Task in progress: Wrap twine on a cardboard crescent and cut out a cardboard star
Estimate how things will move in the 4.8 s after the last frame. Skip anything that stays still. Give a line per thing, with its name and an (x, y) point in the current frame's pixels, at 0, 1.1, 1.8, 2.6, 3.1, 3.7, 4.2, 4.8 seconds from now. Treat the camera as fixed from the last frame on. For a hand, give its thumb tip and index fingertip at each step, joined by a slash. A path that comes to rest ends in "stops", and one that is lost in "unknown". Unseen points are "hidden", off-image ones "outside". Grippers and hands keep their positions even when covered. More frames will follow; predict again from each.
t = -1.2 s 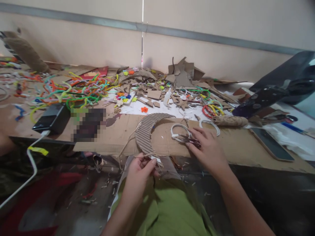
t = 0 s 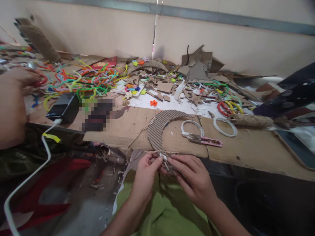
left hand: (167, 156)/(163, 158) (166, 154)/(163, 158) (168, 156)/(165, 159) (164, 154)/(165, 159) (164, 156)/(165, 158) (168, 180)/(172, 179) (141, 154)/(143, 152) (157, 169)/(159, 164)
right hand: (178, 169)/(168, 161) (176, 168)/(168, 163) (175, 164)/(173, 166) (178, 166)/(181, 171) (178, 168)/(174, 158) (191, 169)/(188, 171) (195, 171)/(191, 170) (204, 165)/(206, 168)

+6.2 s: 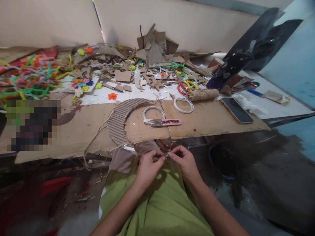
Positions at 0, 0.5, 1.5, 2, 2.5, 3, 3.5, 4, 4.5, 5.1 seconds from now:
small piece of white tape: (166, 155) (161, 152) (159, 156) (158, 156) (157, 160) (156, 157) stops
left hand: (164, 156)/(165, 158) (157, 155)/(159, 156) (156, 156)/(159, 157) (156, 156)/(158, 157) (158, 158)/(161, 158) (154, 156)/(155, 155) stops
right hand: (168, 153)/(172, 154) (167, 151)/(166, 150) (159, 156)/(160, 153) (158, 156)/(160, 154) (158, 156)/(162, 155) (158, 160)/(159, 159) (161, 158)/(161, 161) (163, 153)/(163, 156) (158, 158)/(156, 160) (160, 157)/(157, 159)

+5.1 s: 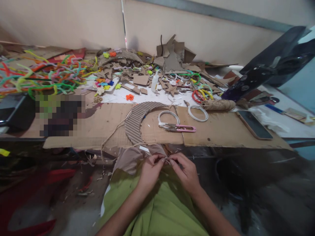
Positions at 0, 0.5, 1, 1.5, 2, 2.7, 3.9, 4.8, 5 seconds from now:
small piece of white tape: (167, 159) (168, 160) (166, 157) (170, 158) (169, 157) (167, 158) (167, 158) (157, 160) (147, 161)
left hand: (167, 160)/(168, 160) (168, 161)/(169, 162) (168, 157)/(168, 164) (169, 158)/(171, 164) (167, 159)/(167, 158) (166, 159)/(167, 159) (165, 159)/(166, 158) (155, 161)/(156, 159) (146, 163)/(149, 160)
right hand: (171, 161)/(168, 162) (170, 160)/(169, 162) (171, 157)/(169, 157) (172, 156)/(171, 158) (171, 157)/(171, 158) (171, 159)/(168, 160) (169, 158)/(168, 158) (161, 160)/(157, 160) (152, 162)/(149, 162)

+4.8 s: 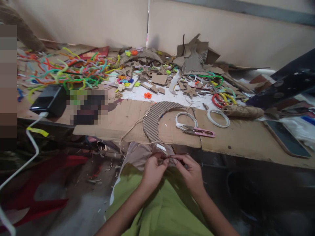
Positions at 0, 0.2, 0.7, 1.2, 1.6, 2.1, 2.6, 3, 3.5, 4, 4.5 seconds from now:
length of jute twine: (122, 140) (122, 140) (122, 140) (121, 140) (121, 139) (124, 143) (130, 147) (131, 151) (134, 152) stops
small piece of white tape: (171, 159) (161, 159) hidden hidden hidden hidden hidden hidden hidden hidden hidden
left hand: (168, 160)/(169, 159) (159, 161)/(162, 159) (120, 165)/(123, 165) (106, 169)/(107, 170) (121, 162)/(122, 159) (159, 150)/(161, 151) (169, 152)/(168, 150) (172, 151)/(172, 147) stops
right hand: (174, 160)/(171, 159) (166, 160)/(162, 160) (153, 162)/(151, 159) (167, 148)/(160, 152) (163, 150)/(160, 153) (170, 155)/(169, 160) (180, 156)/(185, 157) (179, 154)/(180, 158) stops

